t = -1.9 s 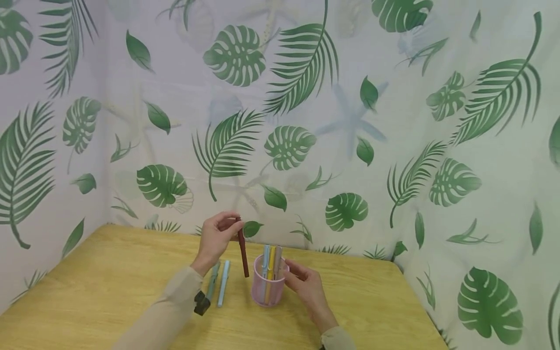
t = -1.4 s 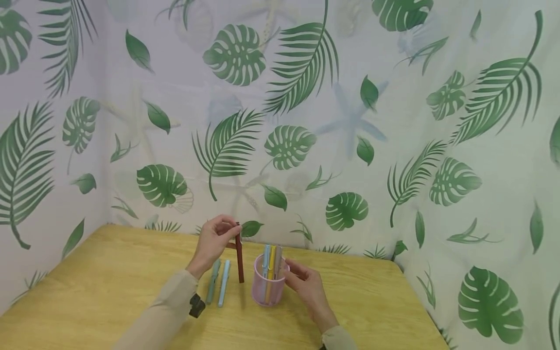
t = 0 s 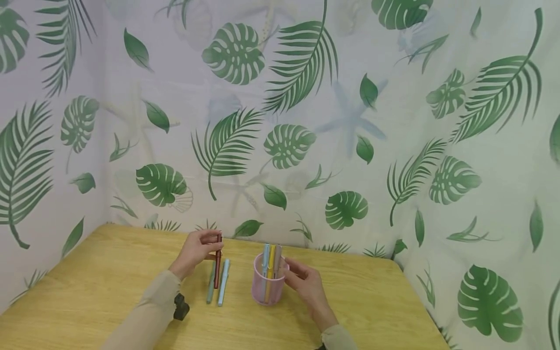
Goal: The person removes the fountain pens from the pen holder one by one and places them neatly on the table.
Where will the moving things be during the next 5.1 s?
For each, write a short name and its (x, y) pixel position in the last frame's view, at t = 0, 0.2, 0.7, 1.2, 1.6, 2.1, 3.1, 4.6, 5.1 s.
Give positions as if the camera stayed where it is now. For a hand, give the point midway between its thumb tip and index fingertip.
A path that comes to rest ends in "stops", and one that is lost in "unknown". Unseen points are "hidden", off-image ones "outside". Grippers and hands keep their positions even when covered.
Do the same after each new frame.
dark red fountain pen: (218, 262) (215, 267) (207, 273) (203, 279) (204, 279) (204, 280) (203, 270) stops
left hand: (236, 233) (235, 236) (229, 244) (226, 250) (226, 252) (225, 254) (222, 248) (251, 238) (264, 239)

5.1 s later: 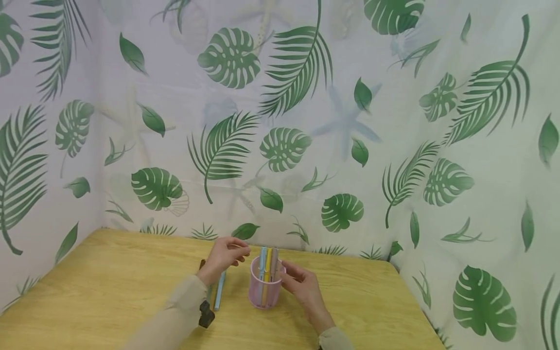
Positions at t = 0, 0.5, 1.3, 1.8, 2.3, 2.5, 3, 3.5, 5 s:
light blue fountain pen: (262, 270) (262, 270) (262, 270) (262, 270) (260, 269) (261, 268) (258, 264) (253, 255) (229, 255)
left hand: (261, 242) (269, 240) (276, 243) (275, 242) (275, 243) (274, 243) (269, 237) (264, 226) (240, 224)

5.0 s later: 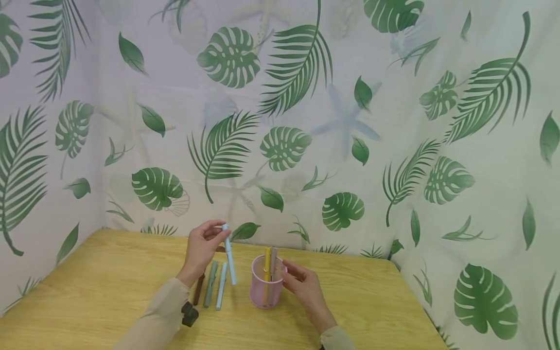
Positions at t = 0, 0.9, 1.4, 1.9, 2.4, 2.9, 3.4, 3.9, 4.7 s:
light blue fountain pen: (230, 255) (221, 260) (217, 264) (206, 266) (198, 269) (189, 275) (185, 278) (188, 280) (190, 280)
left hand: (241, 223) (235, 227) (232, 231) (227, 233) (219, 239) (212, 246) (209, 251) stops

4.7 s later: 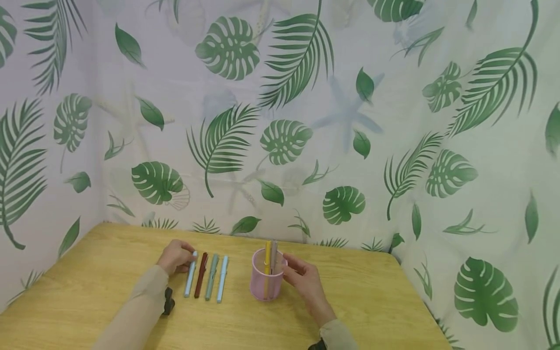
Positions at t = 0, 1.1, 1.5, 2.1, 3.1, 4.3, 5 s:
left hand: (211, 249) (211, 246) (215, 241) (225, 236) (252, 236) (274, 238) (278, 238)

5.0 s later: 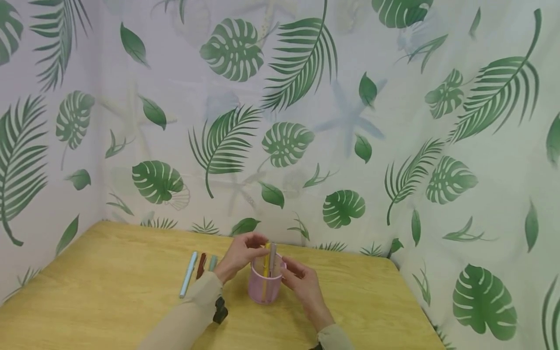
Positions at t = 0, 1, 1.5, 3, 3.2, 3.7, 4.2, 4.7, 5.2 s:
yellow fountain pen: (266, 268) (265, 268) (263, 267) (258, 253) (258, 251) (249, 244) (236, 247) (227, 252) (220, 254)
left hand: (278, 240) (278, 242) (274, 238) (268, 221) (266, 219) (257, 214) (245, 216) (240, 219) (237, 224)

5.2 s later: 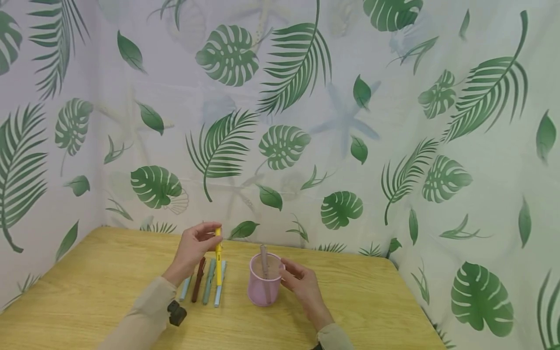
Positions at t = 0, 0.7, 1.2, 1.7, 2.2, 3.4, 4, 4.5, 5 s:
yellow fountain pen: (219, 257) (204, 263) (195, 263) (191, 262) (188, 261) (178, 281) stops
left hand: (236, 226) (225, 234) (217, 235) (215, 235) (211, 235) (201, 256) stops

